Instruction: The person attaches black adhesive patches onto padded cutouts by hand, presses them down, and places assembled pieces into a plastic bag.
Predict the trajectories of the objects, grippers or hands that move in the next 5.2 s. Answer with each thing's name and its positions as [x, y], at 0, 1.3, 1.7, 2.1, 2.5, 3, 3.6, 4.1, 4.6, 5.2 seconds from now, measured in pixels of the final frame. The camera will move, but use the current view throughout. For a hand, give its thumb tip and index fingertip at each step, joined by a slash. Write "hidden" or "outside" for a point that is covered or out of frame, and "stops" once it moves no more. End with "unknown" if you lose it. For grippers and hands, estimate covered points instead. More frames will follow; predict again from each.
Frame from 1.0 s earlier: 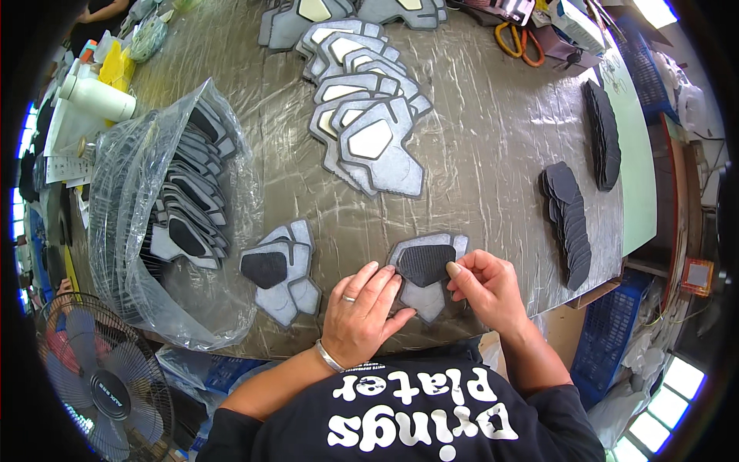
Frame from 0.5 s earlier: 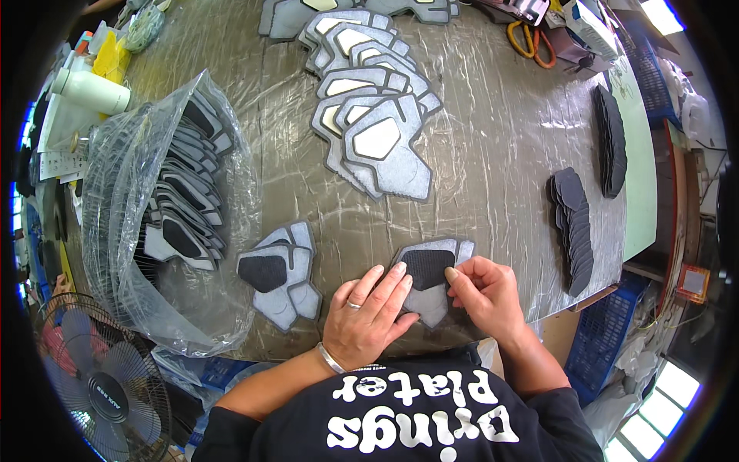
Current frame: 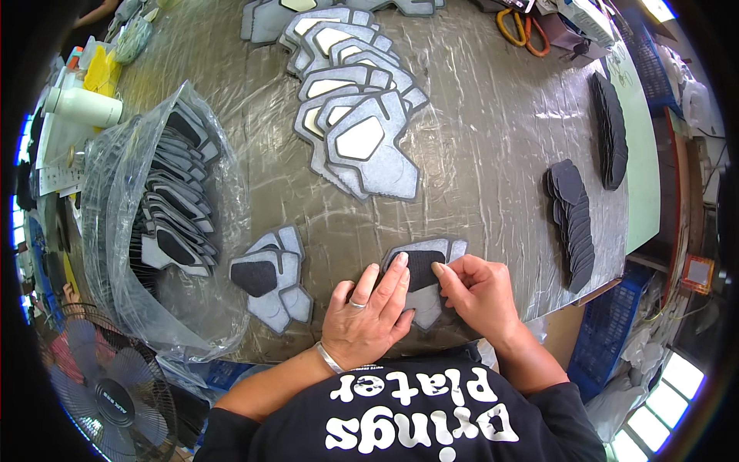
black ribbed adhesive patch: [421, 268] [419, 265] [413, 263] [415, 263] [416, 262] [415, 259] [415, 266] [416, 264] [420, 268] [263, 267]
grey padded cutout: [426, 290] [426, 290] [426, 290] [426, 290] [426, 290] [426, 290] [426, 290] [426, 290] [426, 289] [281, 278]
left hand: [403, 311]/[404, 275] [402, 306]/[403, 268] [406, 301]/[404, 262] [401, 302]/[401, 260] [399, 305]/[400, 260] [399, 309]/[398, 267] [395, 318]/[396, 278] [407, 307]/[404, 256] [416, 285]/[396, 237] [297, 273]/[236, 238]
right hand: [436, 269]/[443, 279] [436, 267]/[451, 277] [423, 296]/[420, 259] [424, 302]/[423, 259] [424, 304]/[410, 280] [423, 306]/[412, 277] [432, 311]/[430, 282] [416, 285]/[417, 249] [437, 263]/[450, 233] [388, 224]/[401, 182]

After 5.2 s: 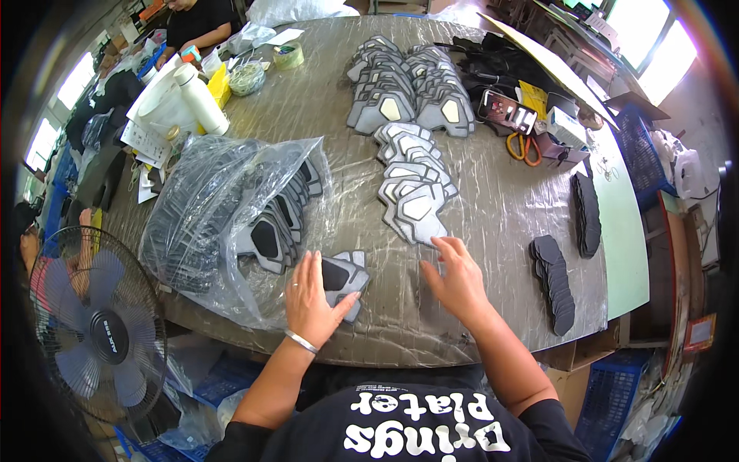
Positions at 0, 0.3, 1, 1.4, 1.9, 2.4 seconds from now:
grey padded cutout with white centre: [421, 213] [425, 216] [447, 291] stops
grey padded cutout with white centre: [411, 191] [416, 192] [439, 242] [436, 250] stops
grey padded cutout with white centre: [391, 194] [397, 190] [413, 224] stops
black ribbed adhesive patch: [545, 251] [545, 251] [545, 251] [545, 251] [539, 246] [571, 284]
left hand: [350, 292]/[316, 251] [413, 239]/[386, 194] [436, 267]/[421, 224] [464, 285]/[468, 247] [517, 276]/[525, 249] [536, 273]/[533, 253]
right hand: [424, 266]/[436, 240] [429, 248]/[450, 227] [452, 320]/[459, 306] [540, 267]/[546, 259] [536, 259]/[536, 263] [563, 268]/[568, 265]

